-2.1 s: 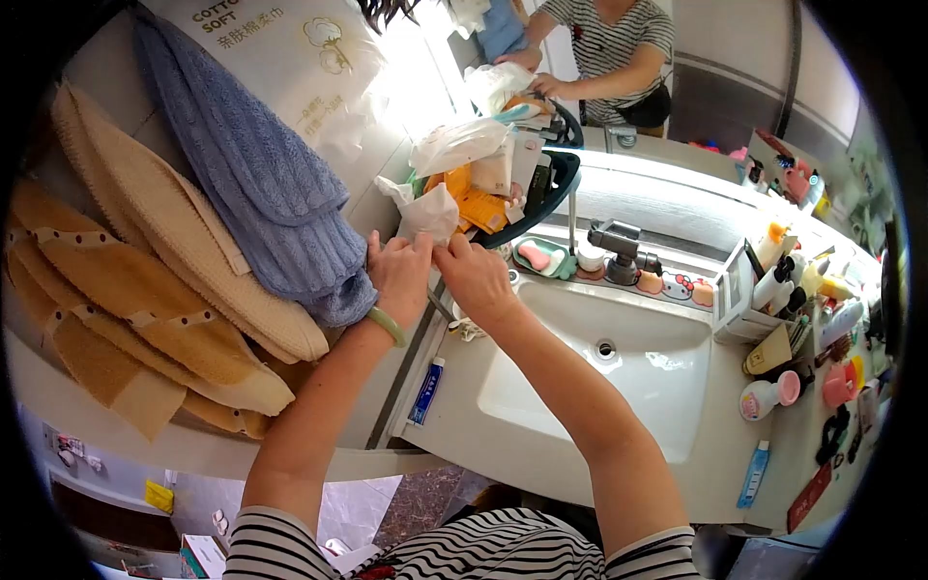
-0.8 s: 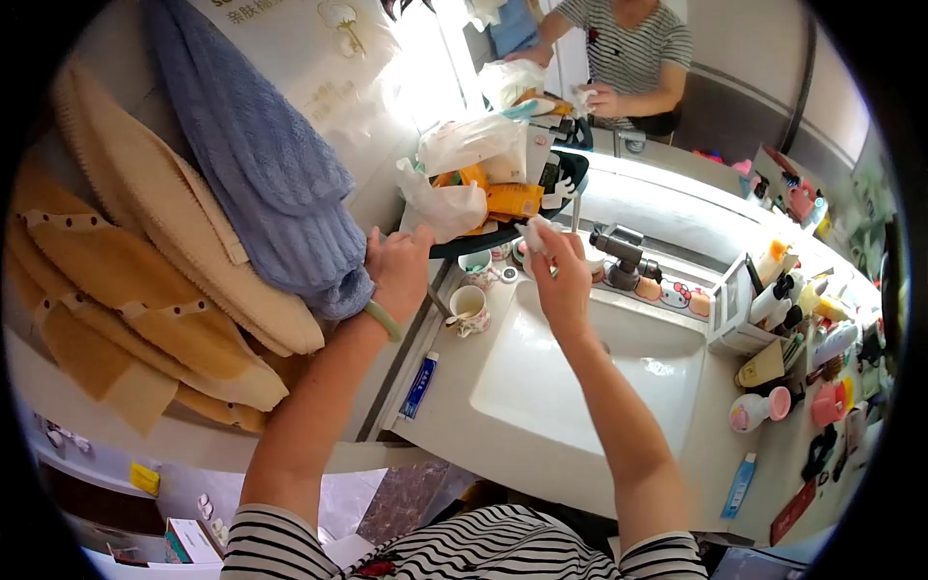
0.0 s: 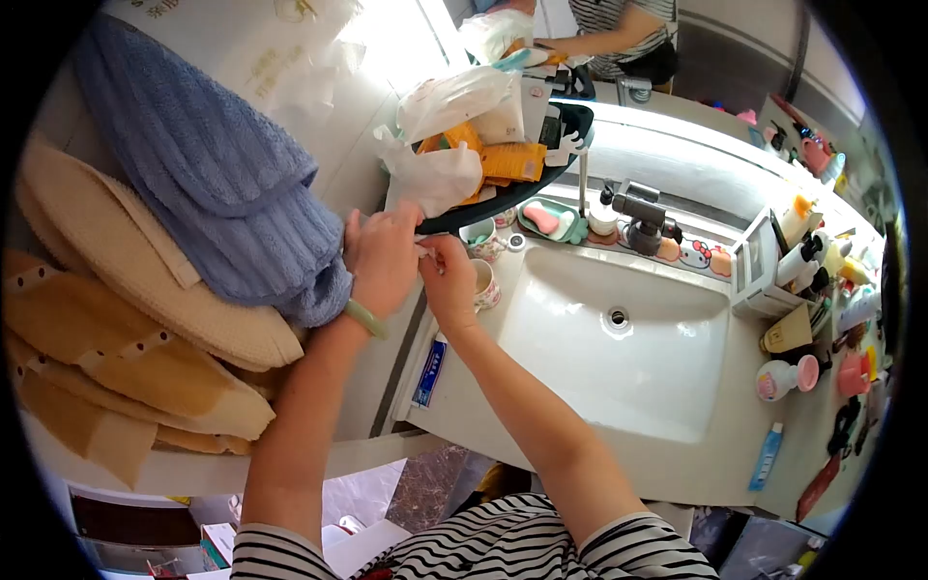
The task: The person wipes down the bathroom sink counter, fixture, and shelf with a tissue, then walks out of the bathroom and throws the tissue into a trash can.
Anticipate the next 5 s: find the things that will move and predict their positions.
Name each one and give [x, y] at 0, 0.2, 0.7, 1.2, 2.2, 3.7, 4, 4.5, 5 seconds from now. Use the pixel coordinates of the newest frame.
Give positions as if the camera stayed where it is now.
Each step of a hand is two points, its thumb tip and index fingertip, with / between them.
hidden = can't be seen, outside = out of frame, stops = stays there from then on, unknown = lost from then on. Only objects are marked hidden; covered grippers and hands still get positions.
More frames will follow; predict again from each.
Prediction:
crumpled white tissue: [425, 252] [461, 238] [471, 231] [427, 248] [555, 207] [674, 456] [666, 473] [674, 442] [643, 455]
small white clip: [564, 148] [564, 148] [564, 148] [564, 148] [564, 148] [564, 148] [595, 218] [633, 344] hidden
right hand: [411, 235]/[414, 220] [455, 221]/[461, 208] [458, 203]/[464, 204] [425, 213]/[428, 211] [550, 185]/[555, 175] [682, 438]/[685, 423] [674, 457]/[676, 445] [674, 431]/[675, 410] [649, 430]/[649, 413]

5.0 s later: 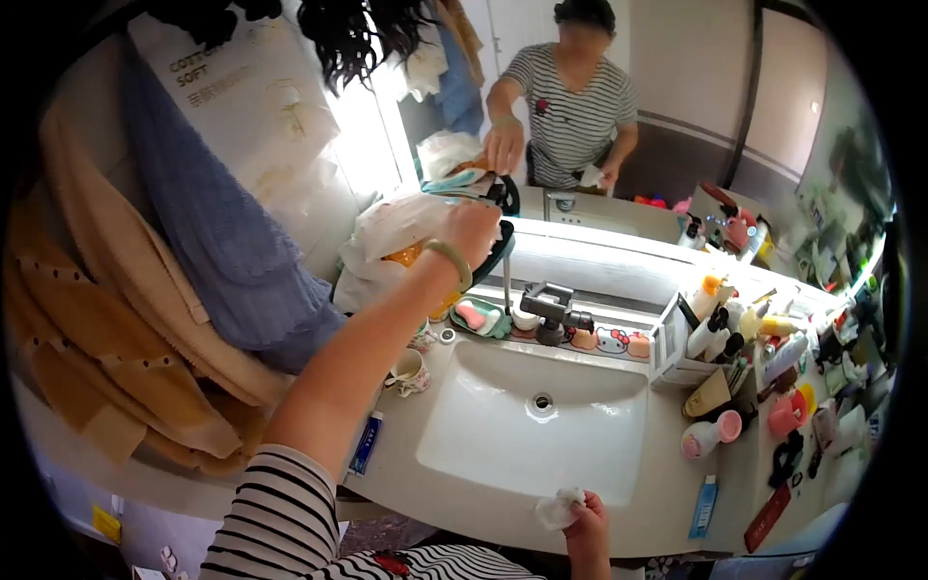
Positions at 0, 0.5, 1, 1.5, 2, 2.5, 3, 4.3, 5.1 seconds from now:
crumpled white tissue: [560, 507] [569, 511] [558, 503] [560, 500] [552, 500] [537, 492] [520, 477] [499, 491] [512, 240]
left hand: [479, 210]/[479, 199] [477, 222]/[499, 213] [441, 297]/[451, 281] [407, 270]/[417, 258] [429, 309]/[441, 294] [512, 477]/[519, 470] [495, 449]/[503, 445] [489, 467]/[494, 444] [439, 279]/[445, 261]
right hand: [563, 486]/[563, 472] [576, 488]/[577, 475] [566, 480]/[564, 466] [566, 477]/[564, 464] [562, 475]/[557, 464] [556, 471]/[550, 456] [522, 486]/[520, 469] [497, 483]/[502, 463] [498, 205]/[502, 203]

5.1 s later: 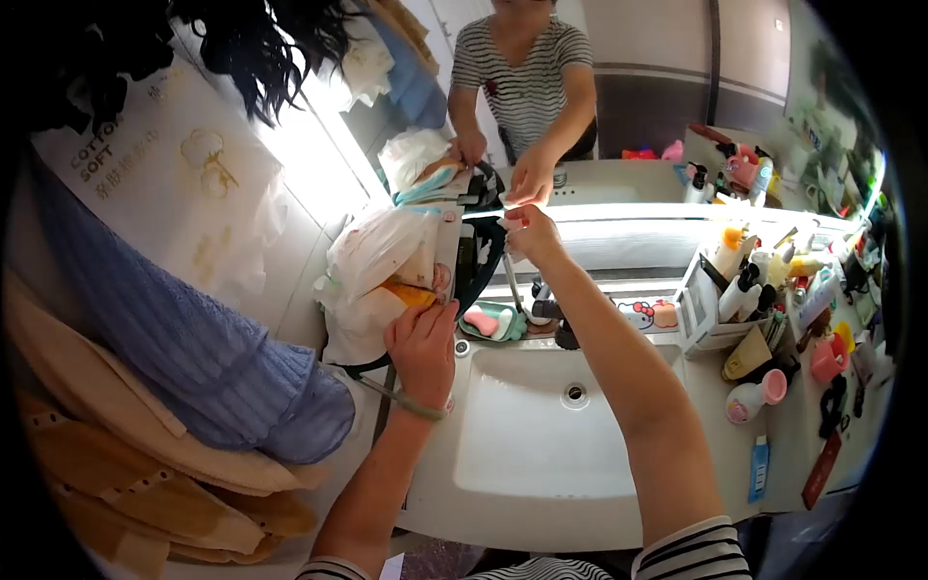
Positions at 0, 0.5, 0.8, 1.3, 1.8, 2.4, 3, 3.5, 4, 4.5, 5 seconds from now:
crumpled white tissue: [513, 235] [591, 218] [492, 340] [498, 249] [500, 274] [501, 273] [491, 358] [608, 513] [634, 504] [611, 526] [612, 530]
white bottle with black pump: [536, 305] [536, 305] [536, 305] [536, 305] [536, 305] [536, 305] [536, 305] [529, 290] [553, 353] [577, 429] [726, 431]
left hand: [441, 304]/[442, 283] [439, 302]/[440, 283] [438, 301]/[441, 280] [436, 304]/[440, 283] [436, 303]/[440, 282] [434, 303]/[439, 282] [437, 305]/[440, 283] [513, 271]/[517, 247] [512, 285]/[513, 278] [588, 405]/[596, 396] [723, 412]/[726, 407]
right hand: [489, 200]/[493, 196] [591, 203]/[599, 179] [486, 323]/[493, 308] [486, 235]/[499, 213] [496, 256]/[499, 241] [491, 259]/[496, 254] [485, 349]/[486, 326] [589, 498]/[597, 483] [623, 486]/[627, 471] [603, 509]/[605, 491] [600, 516]/[602, 499]

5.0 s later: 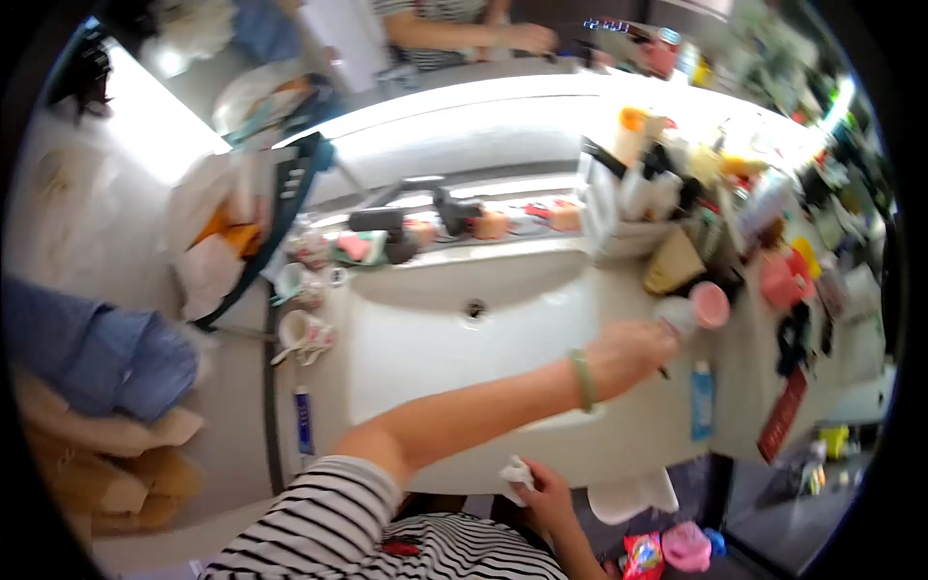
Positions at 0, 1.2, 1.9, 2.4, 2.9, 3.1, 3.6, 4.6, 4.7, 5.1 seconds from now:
crumpled white tissue: [516, 477] [360, 179] [370, 200] [378, 209] [358, 172] [387, 214] [384, 191] [381, 224] [377, 227] [387, 219]
white bottle with black pump: [652, 362] [619, 349] stops
green soap dish with soap: [357, 248] [357, 248] [357, 248] [357, 248] [357, 248] [357, 248] [357, 248] [352, 245] [346, 249] [329, 246]
left hand: [638, 341]/[642, 335] [236, 284]/[225, 258] [237, 287]/[220, 257] [236, 285]/[224, 254] [241, 291]/[224, 256] [239, 285]/[225, 254] [237, 282]/[227, 254] unknown
right hand: [499, 460]/[502, 439] [342, 169]/[346, 149] [355, 187]/[360, 182] [366, 198]/[371, 192] [336, 164]/[341, 154] [377, 199]/[378, 193] [367, 190]/[366, 174] [379, 205]/[381, 186] [374, 208]/[379, 188] [380, 202]/[390, 186]

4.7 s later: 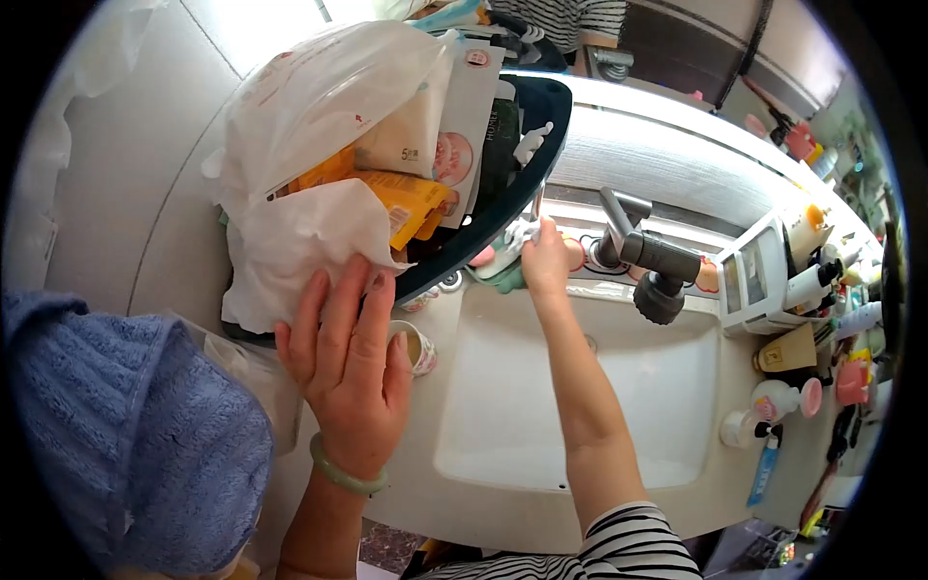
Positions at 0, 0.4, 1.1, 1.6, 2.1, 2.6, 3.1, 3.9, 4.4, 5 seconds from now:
crumpled white tissue: [518, 239] [547, 237] [538, 213] [534, 200] [536, 207] [539, 172] [545, 161] [542, 188] [534, 193] [525, 257]
right hand: [521, 215]/[530, 192] [543, 214]/[559, 197] [526, 188]/[534, 182] [522, 163]/[535, 158] [520, 188]/[524, 182] [529, 144]/[536, 140] [536, 125]/[541, 125] [530, 158]/[528, 154] [526, 162]/[533, 162] [524, 226]/[527, 217]

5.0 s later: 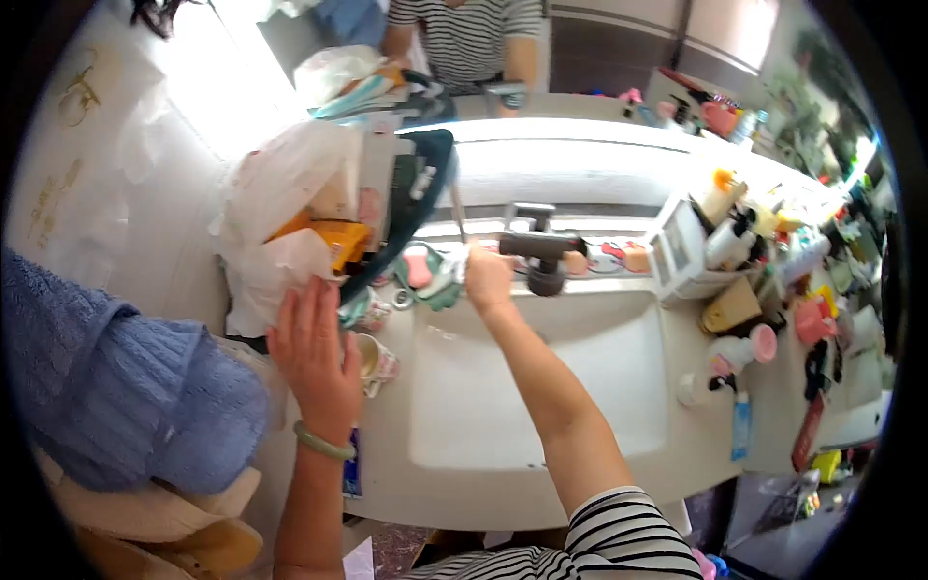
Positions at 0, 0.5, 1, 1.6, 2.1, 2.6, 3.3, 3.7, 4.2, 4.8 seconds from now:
crumpled white tissue: [458, 264] [642, 515] [702, 502] [695, 492] [683, 465] [665, 475] [667, 483] [707, 495] [678, 485] [653, 487]
white tissue sheet: [276, 278] [351, 343] [468, 424] [524, 366] [512, 389] [255, 259] hidden hidden [254, 263] [254, 263]
white bottle with black pump: [697, 389] [697, 389] [697, 389] [697, 389] [697, 389] [697, 389] [697, 389] [713, 380] [632, 372] [508, 263]
left hand: [333, 314]/[315, 261] [481, 377]/[491, 343] [549, 410]/[560, 392] [502, 358]/[506, 335] [443, 405]/[455, 367] [218, 249]/[213, 232] [642, 413]/[659, 381] [717, 368]/[717, 363] [621, 367]/[620, 363] [475, 229]/[483, 220]
right hand: [453, 239]/[456, 231] [624, 490]/[624, 482] [668, 488]/[670, 481] [658, 482]/[662, 477] [635, 462]/[633, 456] [619, 468]/[619, 467] [641, 466]/[642, 461] [671, 484]/[675, 473] [640, 471]/[646, 467] [608, 477]/[613, 473]

